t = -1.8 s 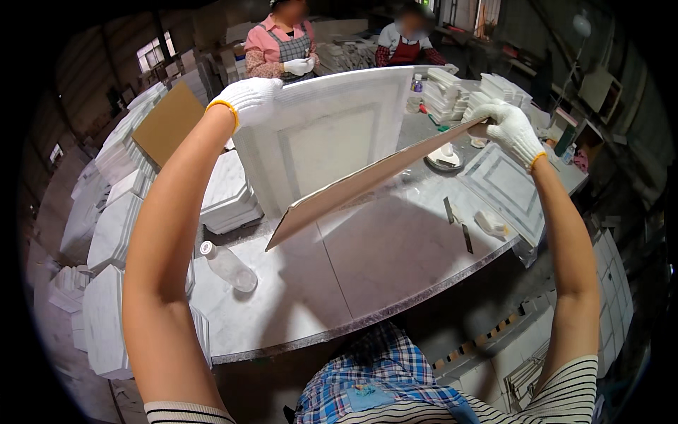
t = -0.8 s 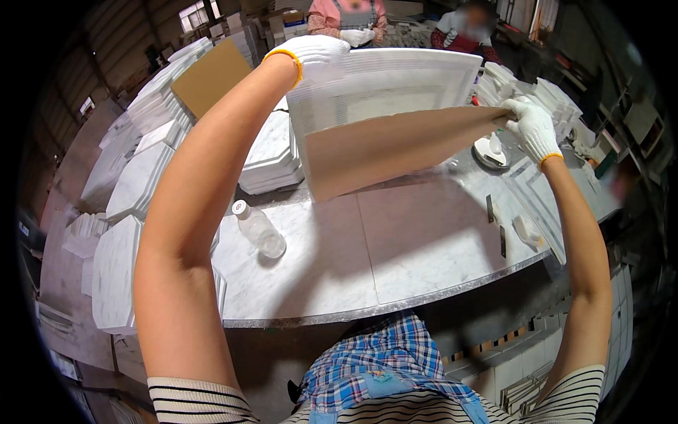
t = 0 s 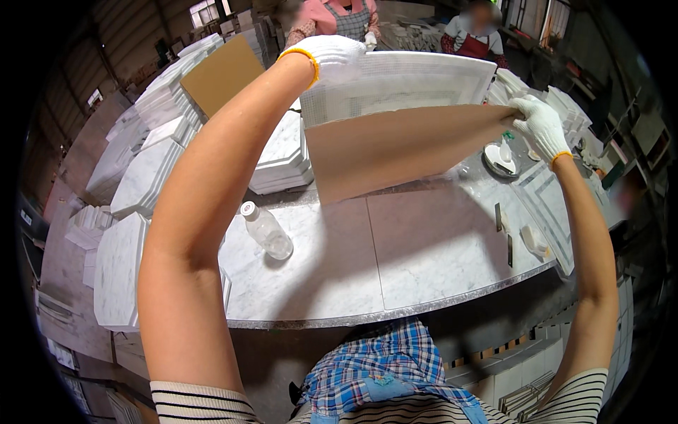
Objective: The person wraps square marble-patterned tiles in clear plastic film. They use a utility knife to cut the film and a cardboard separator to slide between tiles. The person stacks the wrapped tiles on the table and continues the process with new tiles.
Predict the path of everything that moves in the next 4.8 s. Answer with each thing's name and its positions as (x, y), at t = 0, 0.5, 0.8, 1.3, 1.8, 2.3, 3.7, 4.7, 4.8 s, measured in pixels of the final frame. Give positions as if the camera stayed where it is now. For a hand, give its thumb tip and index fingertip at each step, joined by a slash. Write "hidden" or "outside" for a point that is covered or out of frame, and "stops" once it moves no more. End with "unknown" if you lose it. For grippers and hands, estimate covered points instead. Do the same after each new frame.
square marble tile with grey frame inlay: (392, 95) (419, 80) (420, 64) (420, 71) (438, 181) (413, 252) (395, 272) stops
brown cardboard sheet: (397, 148) (396, 137) (398, 125) (398, 131) (436, 190) hidden hidden hidden hidden
left hand: (351, 70)/(351, 65) (375, 67)/(349, 65) (393, 72)/(354, 65) (360, 104)/(352, 79) (387, 206)/(380, 193) (373, 319)/(371, 306) (328, 343)/(330, 314) (255, 257)/(239, 246) (262, 269)/(248, 259)
right hand: (515, 123)/(512, 108) (499, 110)/(497, 88) (482, 92)/(481, 58) (496, 86)/(493, 74) (525, 173)/(530, 161) (489, 295)/(490, 293) (469, 320)/(465, 316) stops

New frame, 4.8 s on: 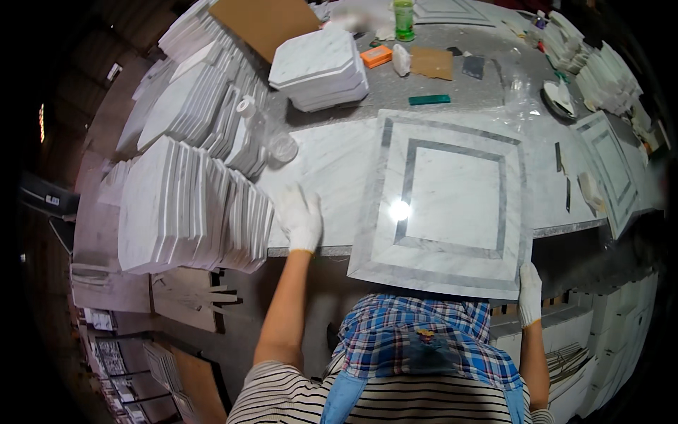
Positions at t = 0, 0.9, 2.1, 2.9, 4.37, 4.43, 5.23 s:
square marble tile with grey frame inlay: (453, 197) (454, 200) (403, 189) (417, 190) (430, 198) (424, 194) (408, 179)
left hand: (309, 191)/(293, 181) (359, 260)/(365, 264) (294, 254)/(304, 255) (405, 286)/(404, 285) (420, 271)/(412, 259) (411, 266)/(401, 254) (331, 230)/(300, 213)
right hand: (523, 265)/(518, 262) (522, 264)/(516, 263) (483, 252)/(472, 254) (487, 272)/(473, 275) (471, 260)/(457, 258) (471, 259)/(458, 258) (474, 268)/(464, 267)

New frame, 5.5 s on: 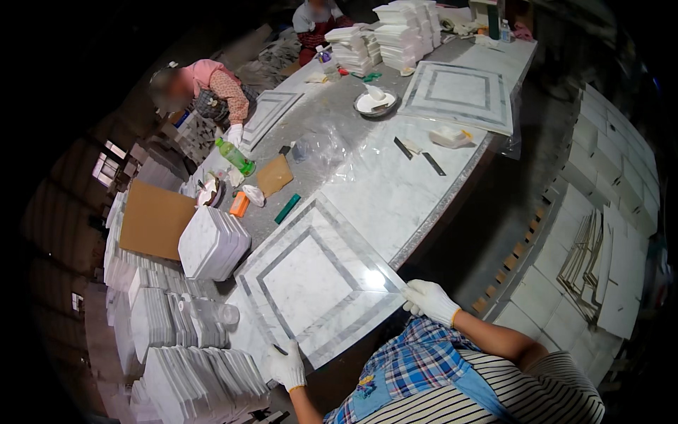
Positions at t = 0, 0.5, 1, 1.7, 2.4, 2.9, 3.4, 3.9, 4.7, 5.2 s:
white glove used as a rag: (450, 138) (450, 138) (450, 138) (450, 138) (450, 138) (444, 134) (475, 100) (478, 75) (427, 65) (413, 110)
left hand: (293, 344)/(271, 347) (292, 342)/(267, 344) (322, 326)/(308, 326) (350, 296)/(334, 282) (345, 281)/(329, 273) (422, 204)/(413, 202) (444, 180)/(439, 179) (464, 147)/(462, 155) (500, 170)/(496, 181) (496, 162)/(490, 172)
right hand: (403, 291)/(403, 297) (403, 291)/(401, 295) (426, 284)/(422, 290) (450, 262)/(446, 261) (436, 161)/(435, 148) (443, 148)/(436, 133) (477, 104)/(475, 96) (479, 78)/(477, 72) (428, 69)/(422, 63) (417, 113)/(404, 113)

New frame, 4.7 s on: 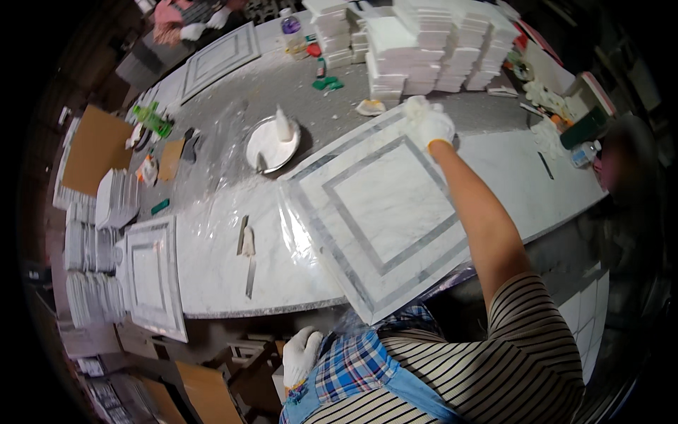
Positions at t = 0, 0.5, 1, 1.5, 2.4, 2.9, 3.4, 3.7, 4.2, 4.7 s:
white glove used as a rag: (420, 111) (302, 186) (327, 261) (448, 211) (506, 179) (511, 186) stops
square marble tile with dark grey frame inlay: (390, 204) (390, 204) (390, 204) (390, 204) (390, 204) (390, 205) (391, 204) (397, 196) (380, 201) (363, 210)
clear plastic film bag: (350, 318) (350, 318) (348, 314) (355, 321) (353, 318) (356, 307) (366, 318) (374, 319) (354, 328) (351, 317)
left hand: (317, 335)/(316, 332) (319, 328)/(315, 323) (327, 325)/(322, 321) (330, 310)/(341, 323) (298, 313)/(285, 301) (357, 308)/(332, 283) (358, 302)/(328, 275) (367, 311)/(344, 278) (358, 321)/(358, 303) (338, 329)/(347, 319)
right hand: (416, 117)/(420, 101) (311, 188)/(303, 173) (348, 265)/(328, 252) (454, 219)/(455, 205) (513, 181)/(513, 167) (486, 192)/(483, 183) (486, 195)/(489, 184) (495, 189)/(497, 177) (384, 232)/(376, 210) (319, 222)/(307, 199)

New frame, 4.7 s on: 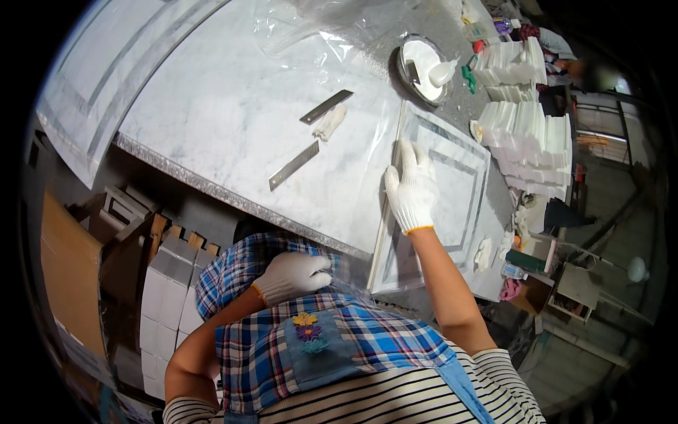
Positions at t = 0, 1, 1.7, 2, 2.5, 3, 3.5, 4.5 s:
square marble tile with dark grey frame inlay: (445, 201) (441, 202) (443, 210) (444, 211) (442, 203) (432, 202) (420, 211) (381, 153)
clear plastic film bag: (355, 273) (352, 275) (357, 283) (365, 286) (359, 278) (340, 273) (300, 212) (244, 213)
left hand: (328, 278)/(323, 265) (320, 274)/(313, 271) (351, 274)/(340, 269) (364, 275)/(352, 277) (357, 279)/(371, 253) (328, 268)/(340, 236) (278, 230)/(303, 195) (326, 145)/(306, 112)
right hand: (393, 168)/(405, 141) (391, 179)/(401, 176) (378, 293)/(383, 287) (450, 258)/(461, 249) (454, 245)/(457, 243) (445, 253)/(448, 253) (409, 292)/(413, 295) (323, 290)/(319, 279)

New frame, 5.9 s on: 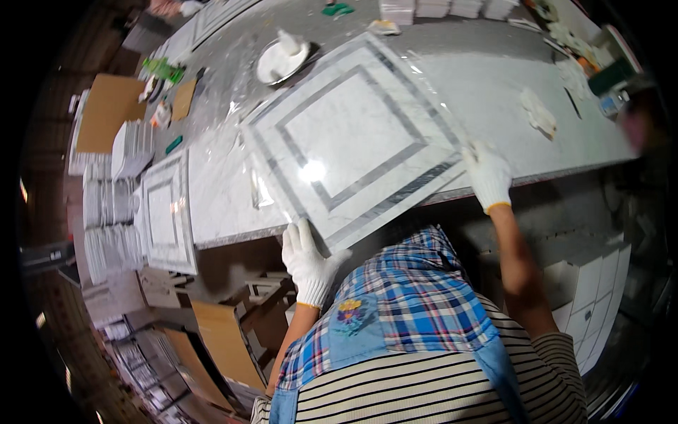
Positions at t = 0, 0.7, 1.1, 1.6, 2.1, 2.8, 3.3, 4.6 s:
left hand: (341, 253)/(303, 222) (323, 254)/(283, 217) (318, 261)/(286, 215) (313, 259)/(283, 215) (309, 261)/(283, 233) (313, 256)/(290, 258) (305, 257)/(294, 253) (317, 248)/(317, 254)
right hand: (466, 151)/(473, 142) (469, 179)/(475, 164) (478, 178)/(485, 166) (474, 182)/(475, 171) (475, 200)/(474, 189) (466, 194)/(470, 175) (473, 192)/(477, 172) (480, 197)/(486, 173)

